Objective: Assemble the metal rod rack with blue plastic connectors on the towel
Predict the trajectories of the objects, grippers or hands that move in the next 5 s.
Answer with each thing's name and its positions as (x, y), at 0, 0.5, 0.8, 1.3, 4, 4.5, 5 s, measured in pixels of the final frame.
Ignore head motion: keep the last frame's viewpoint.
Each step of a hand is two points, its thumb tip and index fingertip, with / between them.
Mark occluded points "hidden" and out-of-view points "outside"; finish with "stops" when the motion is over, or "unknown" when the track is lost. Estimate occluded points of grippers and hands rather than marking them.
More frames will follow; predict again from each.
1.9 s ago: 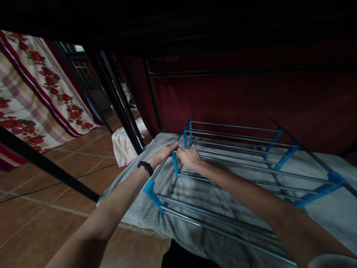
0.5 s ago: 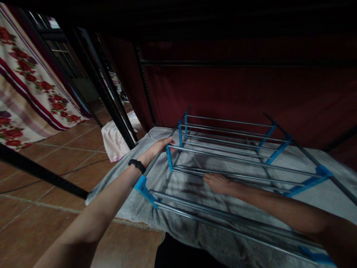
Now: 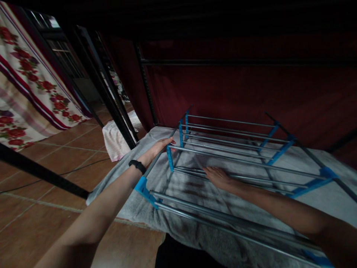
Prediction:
thin metal rod: (231, 177) (233, 170) (234, 168) (234, 168) (232, 169) stops
left hand: (175, 137)/(175, 144) (175, 138)/(175, 143) (175, 138)/(175, 143) (167, 141)/(171, 146) (177, 157)/(172, 156) stops
right hand: (207, 175)/(203, 172) (206, 167)/(204, 168) (206, 164)/(204, 165) (205, 163)/(205, 164) (178, 159)/(177, 158) unknown

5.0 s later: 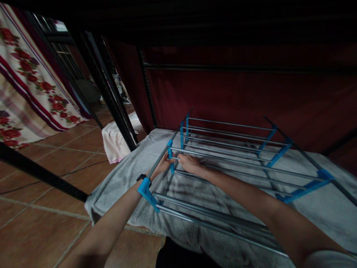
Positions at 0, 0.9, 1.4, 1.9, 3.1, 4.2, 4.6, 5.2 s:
right hand: (179, 161)/(177, 161) (186, 163)/(186, 162) (185, 163)/(185, 163) unknown

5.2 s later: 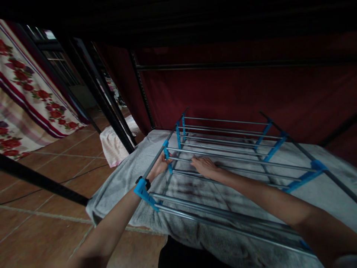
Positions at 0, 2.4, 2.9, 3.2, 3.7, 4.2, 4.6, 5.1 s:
thin metal rod: (229, 168) (229, 170) (228, 170) (228, 170) (228, 170) (227, 169) (226, 166) (222, 164)
left hand: (172, 160)/(171, 158) (173, 160)/(171, 158) (172, 160)/(171, 158) (173, 160)/(171, 158) (173, 160)/(171, 159) (172, 160)/(171, 158) (173, 159)/(171, 158) (161, 155)/(157, 152)
right hand: (192, 165)/(193, 165) (201, 175)/(198, 175) unknown

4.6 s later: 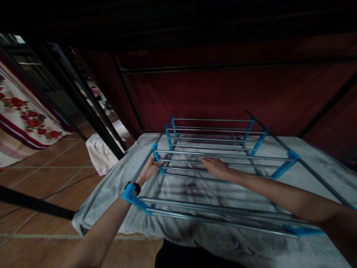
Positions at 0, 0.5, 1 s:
left hand: (163, 162)/(161, 160) (150, 158)/(146, 156) (190, 176)/(190, 167)
right hand: (203, 166)/(203, 167) (214, 165)/(209, 166) (226, 167)/(220, 167)

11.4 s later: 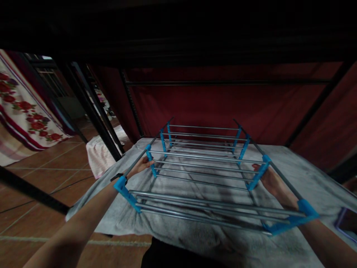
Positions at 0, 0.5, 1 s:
left hand: (156, 162)/(153, 161) (155, 168)/(153, 167) (155, 171)/(154, 170)

